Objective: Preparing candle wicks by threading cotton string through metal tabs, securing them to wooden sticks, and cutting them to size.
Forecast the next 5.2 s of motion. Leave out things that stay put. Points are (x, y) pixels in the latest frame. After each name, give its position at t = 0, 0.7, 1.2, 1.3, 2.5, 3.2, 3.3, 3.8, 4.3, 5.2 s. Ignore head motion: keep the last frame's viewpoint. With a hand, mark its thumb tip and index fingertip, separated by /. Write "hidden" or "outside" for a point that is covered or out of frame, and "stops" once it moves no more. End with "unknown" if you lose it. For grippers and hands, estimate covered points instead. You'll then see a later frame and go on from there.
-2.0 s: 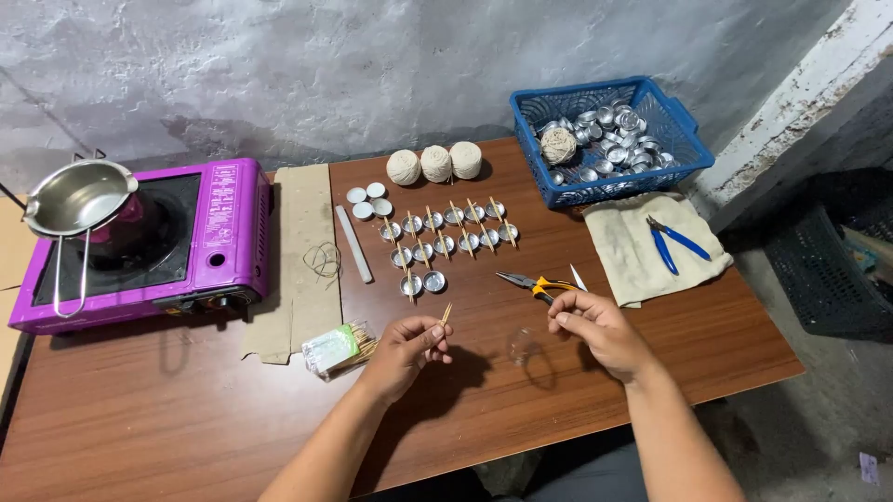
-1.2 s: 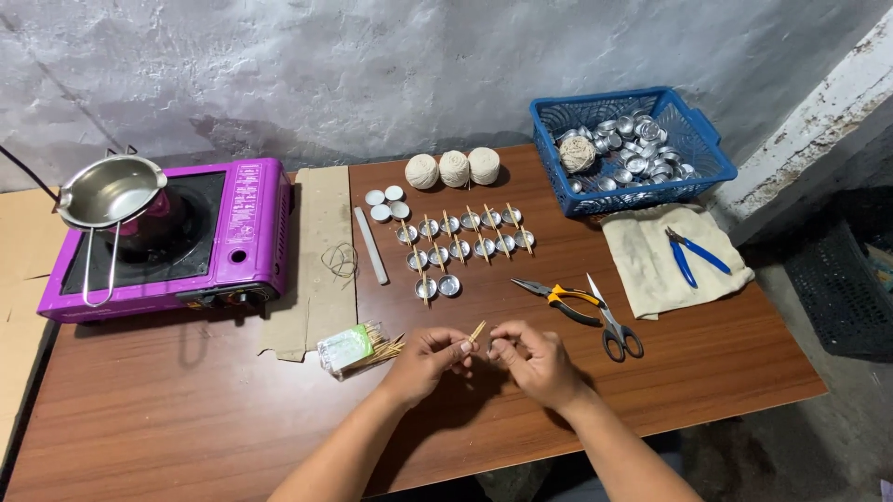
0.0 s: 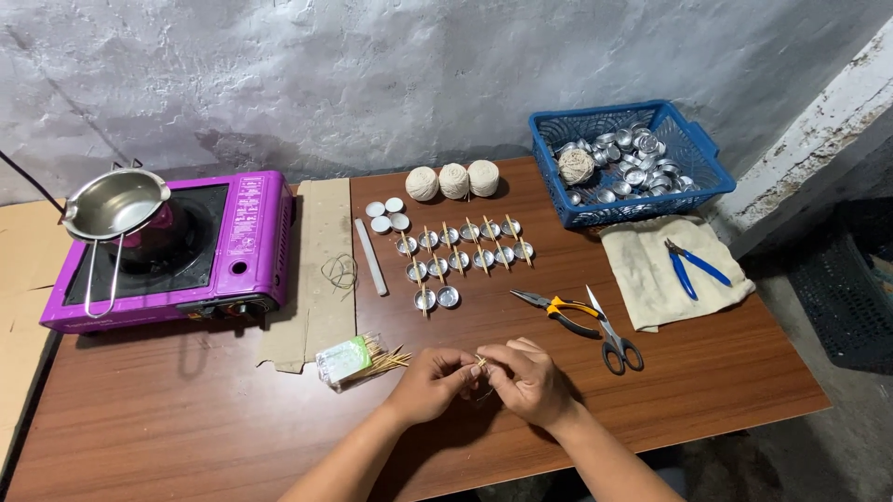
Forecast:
coil of thin wire: (481, 388) (482, 408) (484, 418) (486, 415) (477, 422) (479, 410) (480, 403) (483, 407) (481, 411) (478, 418)
left hand: (482, 368)/(482, 383) (477, 370)/(475, 384) (480, 374)/(480, 385) (480, 376)/(480, 386) (480, 378)/(480, 387) (481, 374)/(483, 382) (482, 374)/(483, 383) (480, 371)/(482, 381) (480, 376)/(478, 386) (475, 386)/(475, 391)
right hand: (488, 368)/(480, 354) (486, 374)/(472, 365) (491, 377)/(475, 367) (490, 377)/(476, 370) (484, 375)/(479, 369) (483, 376)/(481, 369) (482, 374)/(479, 367) (485, 366)/(479, 363) (479, 372)/(477, 370) (476, 386)/(479, 388)

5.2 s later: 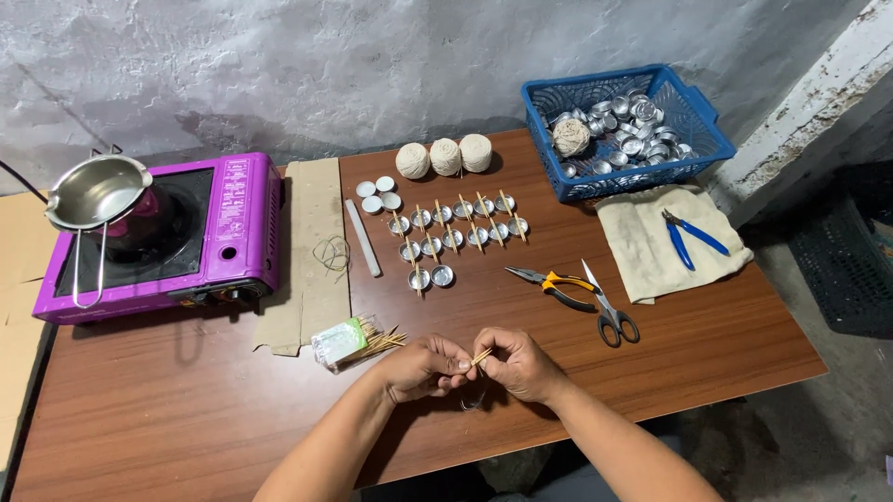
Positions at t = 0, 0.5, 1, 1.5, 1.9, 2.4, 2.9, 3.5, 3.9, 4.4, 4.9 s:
wooden toothpicks with wick: (479, 358) (478, 356) (478, 353) (469, 355) (474, 348) (487, 327) (482, 337) (488, 346) (480, 360) (480, 336) (480, 341)
coil of thin wire: (473, 397) (474, 394) (469, 374) (465, 355) (467, 335) (506, 312) (514, 310) (479, 337) (474, 345) (494, 327) (515, 308)
left hand: (471, 366)/(471, 371) (469, 363)/(467, 372) (469, 354)/(466, 356) (470, 344)/(470, 337) (472, 355)/(476, 345) (485, 355)/(489, 347) (480, 359)/(483, 350) (480, 356)/(482, 347) (476, 353)/(473, 339) (489, 370)/(494, 359) (480, 348)/(486, 347)
right hand: (471, 366)/(474, 368) (473, 359)/(473, 361) (478, 354)/(479, 355) (471, 351)/(474, 353) (473, 354)/(477, 357) (491, 331)/(494, 333) (490, 336)/(493, 337) (488, 347)/(488, 351) (482, 358)/(485, 365) (484, 338)/(483, 343) (486, 338)/(489, 339)

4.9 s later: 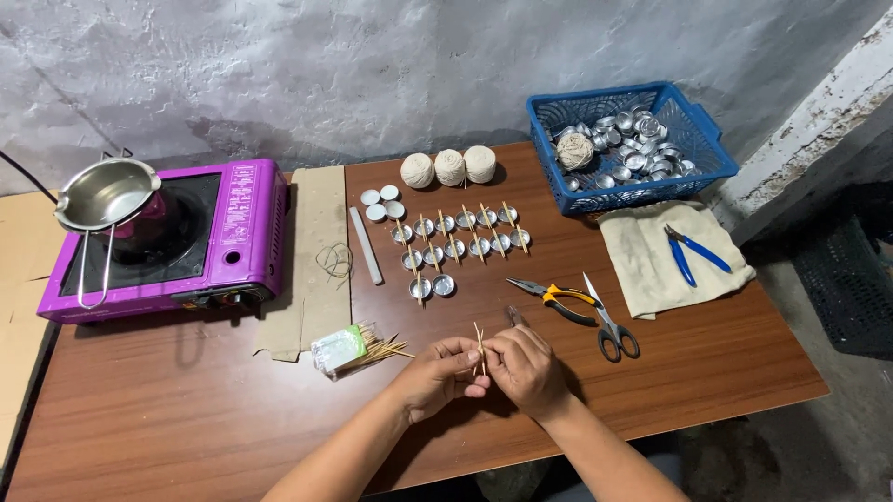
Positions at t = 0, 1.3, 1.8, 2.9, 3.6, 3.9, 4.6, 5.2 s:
coil of thin wire: (515, 317) (501, 324) (491, 328) (485, 339) (525, 316) hidden hidden hidden
left hand: (479, 356)/(486, 355) (483, 365)/(483, 356) (480, 361)/(478, 358) (475, 367)/(479, 366) (487, 363)/(487, 357) (484, 362)/(476, 348) (467, 352)/(461, 360) (464, 332)/(471, 338)
right hand: (485, 346)/(489, 347) (490, 348)/(490, 349) (487, 353)/(486, 357) (487, 368)/(490, 371) (490, 341)/(492, 344) (489, 339)/(493, 341) (491, 355)/(491, 363) (485, 354)/(485, 358)

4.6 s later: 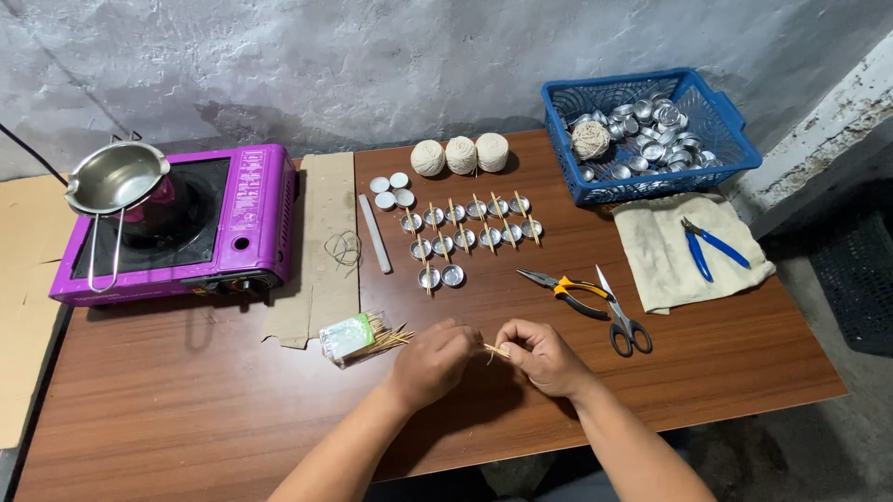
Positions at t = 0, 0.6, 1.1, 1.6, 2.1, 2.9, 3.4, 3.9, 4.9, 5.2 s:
wooden toothpicks with wick: (495, 350) (491, 348) (485, 359) (496, 330) (490, 336) (484, 341) (488, 336) (494, 331) (483, 325) (483, 326)
coil of thin wire: hidden hidden hidden hidden hidden (558, 323) (559, 322) (556, 322) (534, 328) (534, 328)
black-handled scissors: (619, 315) (619, 315) (619, 315) (619, 315) (619, 315) (619, 315) (619, 315) (619, 315) (645, 333) (617, 357)
left hand: (477, 345)/(470, 352) (474, 325)/(480, 331) (483, 336)/(479, 329) (507, 374)/(505, 361) (489, 354)/(493, 350) (481, 343)/(480, 340) (486, 343)/(489, 338) (489, 340)/(491, 334) (484, 334)/(483, 328) (480, 337)/(483, 333)
right hand: (500, 348)/(500, 356) (494, 347)/(494, 351) (486, 350)/(489, 354) (507, 332)/(509, 338) (496, 337)/(499, 339) (487, 341)/(492, 340) (491, 336)/(494, 337) (497, 335)/(498, 333) (650, 362)/(655, 340) (607, 387)/(606, 365)

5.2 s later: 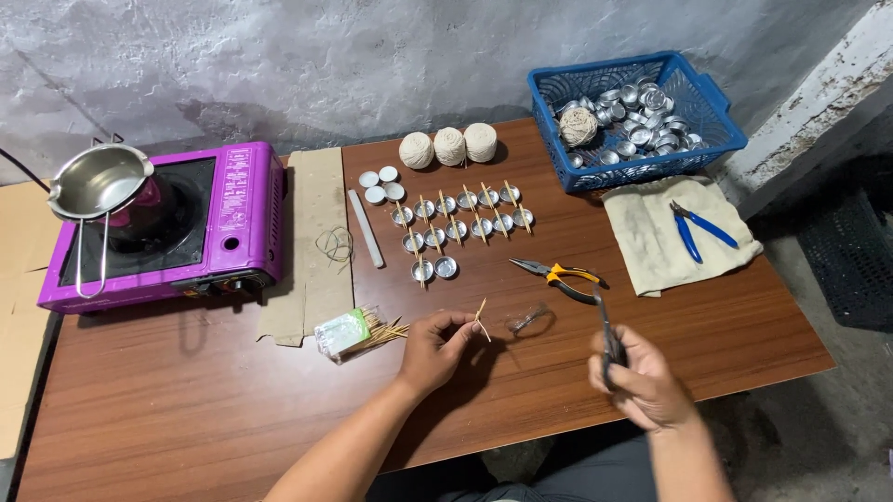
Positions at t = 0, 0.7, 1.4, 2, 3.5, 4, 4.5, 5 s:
black-handled scissors: (611, 342) (526, 369) (527, 375) (510, 368) (633, 316) stops
left hand: (476, 327)/(478, 323) (475, 326)/(477, 320) (477, 326)/(478, 322) (480, 331)/(480, 324) (470, 326)/(471, 323) (471, 328)/(471, 323) (482, 336)/(484, 330) (489, 343)/(484, 335)
right hand: (602, 371)/(601, 350) (517, 399)/(523, 397) (540, 391)/(510, 399) (515, 379)/(492, 390) (627, 348)/(643, 338) (643, 343)/(644, 343) (503, 333)/(492, 319) (487, 332)/(484, 334)

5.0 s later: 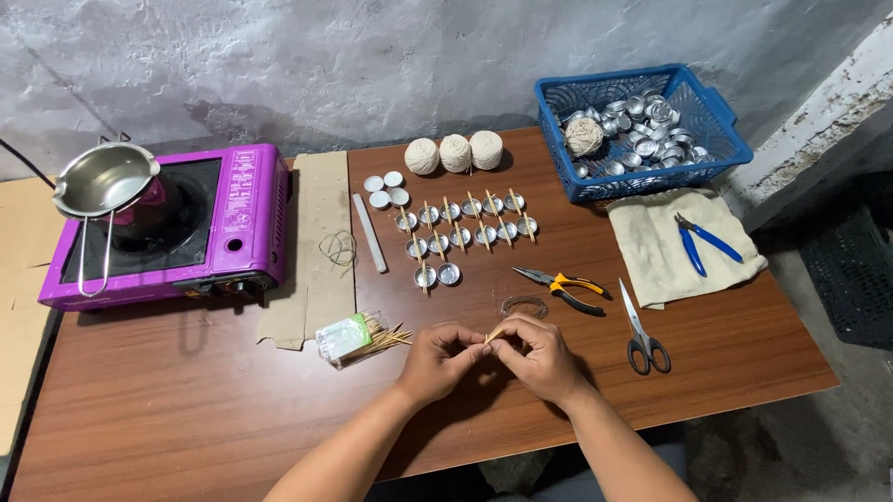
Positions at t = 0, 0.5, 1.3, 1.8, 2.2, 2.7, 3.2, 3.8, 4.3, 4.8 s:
wooden toothpicks with wick: (491, 337) (481, 326) (465, 318) (465, 315) (469, 319) (469, 319) (468, 317) (471, 320) (473, 323) (483, 347)
yellow and black needle-nose pliers: (557, 284) (557, 284) (564, 286) (528, 329) (526, 333) (528, 335) (527, 338) (530, 343) (530, 344) (538, 354)
left hand: (491, 350)/(486, 342) (494, 345)/(488, 333) (470, 330)/(468, 324) (464, 334)/(464, 332) (468, 336)/(468, 335) (468, 337)/(469, 336) (468, 337)/(468, 337) (471, 339)/(471, 338) (474, 340)/(475, 338) (474, 345)/(478, 347)
right hand: (490, 340)/(487, 342) (542, 310)/(538, 287) (574, 303)/(560, 313) (530, 350)/(537, 338) (531, 353)/(534, 339) (532, 353)/(535, 340) (529, 354)/(536, 343) (526, 361)/(538, 348) (527, 361)/(541, 353) (546, 361)/(551, 375)

